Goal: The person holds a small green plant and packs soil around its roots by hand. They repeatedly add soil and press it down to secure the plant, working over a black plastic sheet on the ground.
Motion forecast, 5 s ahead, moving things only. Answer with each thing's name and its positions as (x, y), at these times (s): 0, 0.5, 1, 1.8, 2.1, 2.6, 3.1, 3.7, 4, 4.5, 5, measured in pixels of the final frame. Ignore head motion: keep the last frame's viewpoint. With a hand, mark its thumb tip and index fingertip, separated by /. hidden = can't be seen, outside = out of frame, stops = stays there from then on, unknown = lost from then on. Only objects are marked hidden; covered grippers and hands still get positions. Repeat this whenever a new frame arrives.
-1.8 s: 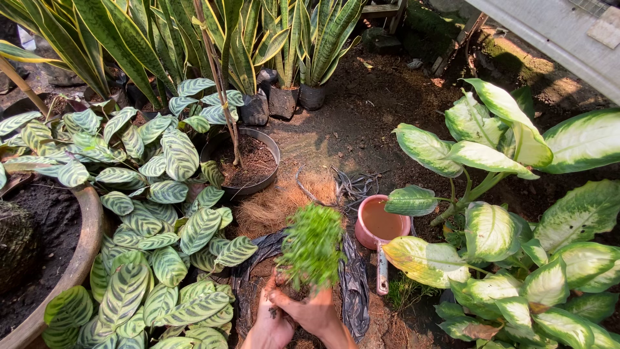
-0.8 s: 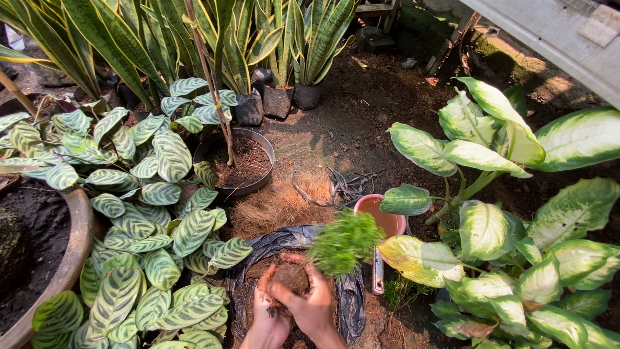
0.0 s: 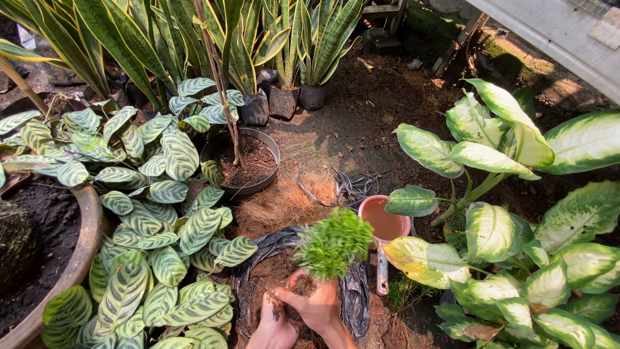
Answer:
small green plant with soil root ball: (328, 254) (328, 263) (337, 257) (328, 253) (329, 254) (355, 247) (332, 283) (343, 250) (285, 251) (310, 259) (316, 246)
left hand: (271, 288)/(286, 287) (281, 286)/(296, 281) (277, 276)/(297, 274) (284, 278)/(298, 275) (288, 279)/(296, 275) (274, 270)/(289, 262) (280, 276)/(291, 276) (277, 275)/(296, 269) (275, 278)/(293, 275) (281, 280)/(294, 276) (284, 280)/(295, 278)
right hand: (279, 293)/(292, 286) (290, 290)/(290, 288) (282, 283)/(300, 253) (282, 278)/(285, 277) (295, 279)/(293, 270) (298, 258)/(293, 261) (282, 281)/(286, 293) (299, 257)/(299, 275) (280, 282)/(280, 272) (299, 270)/(300, 257) (292, 269)/(294, 269)

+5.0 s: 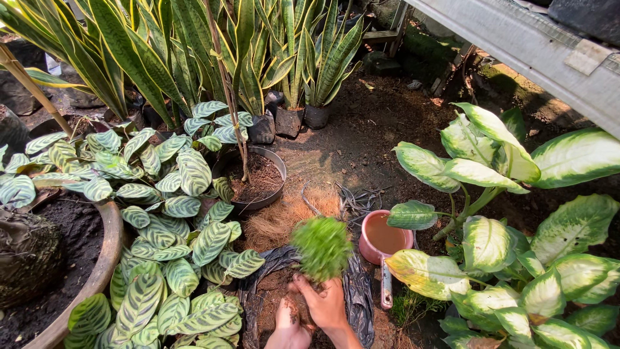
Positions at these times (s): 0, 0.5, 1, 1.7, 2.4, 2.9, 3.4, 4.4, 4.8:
small green plant with soil root ball: (320, 259) (336, 241) (322, 227) (357, 240) (353, 248) (365, 264) (340, 284) (348, 283) (333, 291)
left hand: (288, 293)/(300, 291) (286, 284)/(307, 279) (288, 285)/(302, 291) (302, 290)/(319, 288) (300, 297)/(317, 292) (309, 301)/(325, 302) (295, 308)/(311, 307) (294, 308)/(315, 302) (299, 308)/(315, 301)
right hand: (298, 280)/(299, 280) (307, 261)/(304, 267) (300, 268)/(300, 280) (305, 302)/(301, 296) (311, 294)/(308, 301) (311, 307)/(318, 321) (297, 334)/(307, 317) (299, 322)/(302, 311) (302, 316)/(305, 301)

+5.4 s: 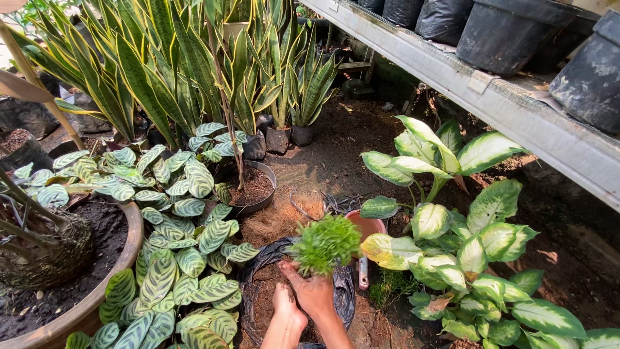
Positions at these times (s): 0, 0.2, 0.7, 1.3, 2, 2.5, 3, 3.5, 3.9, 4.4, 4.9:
small green plant with soil root ball: (322, 253) (321, 258) (330, 260) (334, 256) (324, 247) (349, 248) (311, 257) (318, 266) (309, 243) (312, 264) (293, 258)
left hand: (285, 272)/(298, 267) (289, 274)/(298, 271) (290, 273)/(299, 269) (288, 280)/(298, 272) (291, 283)/(304, 275) (290, 269)/(306, 267) (289, 279)/(299, 275) (297, 279)/(302, 278) (282, 273)/(296, 270) (290, 284)/(299, 279) (293, 277)/(301, 274)
right hand: (288, 267)/(291, 260) (296, 270)/(294, 262) (301, 273)/(307, 255) (305, 265)/(311, 259) (299, 260)/(295, 276) (311, 252)/(308, 252) (290, 271)/(293, 262) (300, 267)/(305, 265) (293, 269)/(294, 263) (298, 278)/(299, 267) (297, 273)/(294, 276)

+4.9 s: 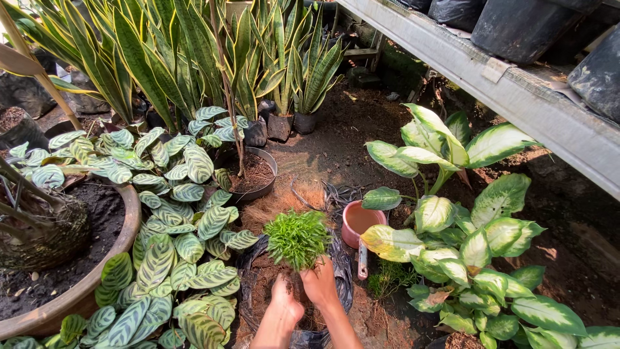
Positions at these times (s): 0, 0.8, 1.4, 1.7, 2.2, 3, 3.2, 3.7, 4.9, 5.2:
small green plant with soil root ball: (295, 247) (352, 243) (320, 244) (323, 242) (325, 248) (350, 242) (349, 260) (340, 253) (278, 213) (279, 213)
left hand: (295, 265)/(302, 263) (282, 270)/(298, 266) (297, 268)/(306, 265) (302, 267)/(310, 265) (296, 261)/(309, 259) (293, 266)/(307, 265) (291, 268)/(306, 267) (302, 268)/(313, 269) (264, 247)/(280, 245) (268, 245)/(282, 243)
right hand: (299, 261)/(296, 265) (324, 245)/(307, 258) (304, 260)/(301, 260) (307, 256)/(307, 261) (294, 265)/(294, 258) (311, 254)/(304, 264) (306, 252)/(297, 262) (306, 260)/(305, 280) (297, 288)/(298, 277) (284, 294)/(298, 279)

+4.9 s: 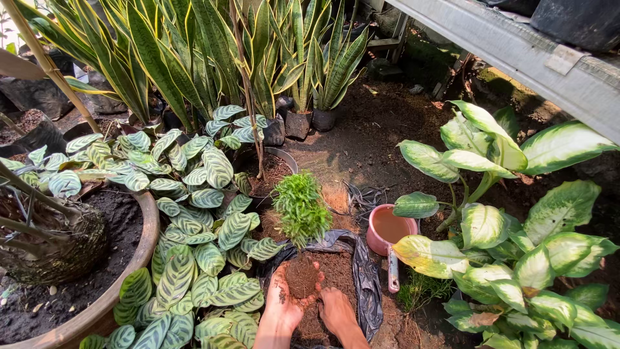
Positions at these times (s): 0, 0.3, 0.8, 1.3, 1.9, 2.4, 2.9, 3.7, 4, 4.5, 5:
small green plant with soil root ball: (302, 226) (303, 225) (298, 226) (302, 226) (335, 238) (339, 235) (347, 247) (362, 260) (347, 249) (343, 260) (367, 237)
left hand: (288, 263)/(305, 261) (292, 261)/(307, 259) (288, 262)/(304, 258) (291, 264)/(303, 261) (309, 275)/(322, 271) (313, 276)/(319, 271) (316, 278)/(330, 278) (333, 284)/(346, 279) (318, 283)/(330, 282) (303, 291)/(317, 283) (309, 283)/(327, 279)
right hand: (322, 305)/(322, 292) (307, 309)/(321, 292) (317, 302)/(319, 295) (340, 280)/(338, 276) (343, 267)/(342, 251) (318, 293)/(330, 268) (323, 299)/(333, 266) (340, 312)/(342, 272) (324, 307)/(332, 283) (302, 308)/(307, 293) (318, 296)/(324, 280)

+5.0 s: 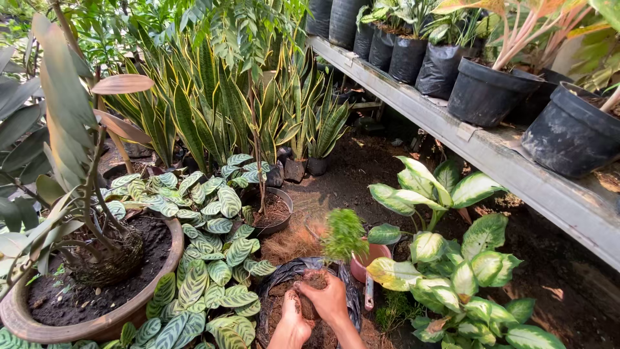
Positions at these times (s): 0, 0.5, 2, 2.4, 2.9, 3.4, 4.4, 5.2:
small green plant with soil root ball: (338, 248) (330, 241) (344, 268) (341, 275) (344, 251) (326, 277) (323, 275) (317, 269)
right hand: (300, 284)/(305, 275) (301, 281)/(308, 267) (305, 290)/(305, 292) (306, 286)/(329, 274) (302, 277)/(309, 271) (292, 280)/(296, 278) (308, 282)/(305, 277) (312, 280)/(308, 283)

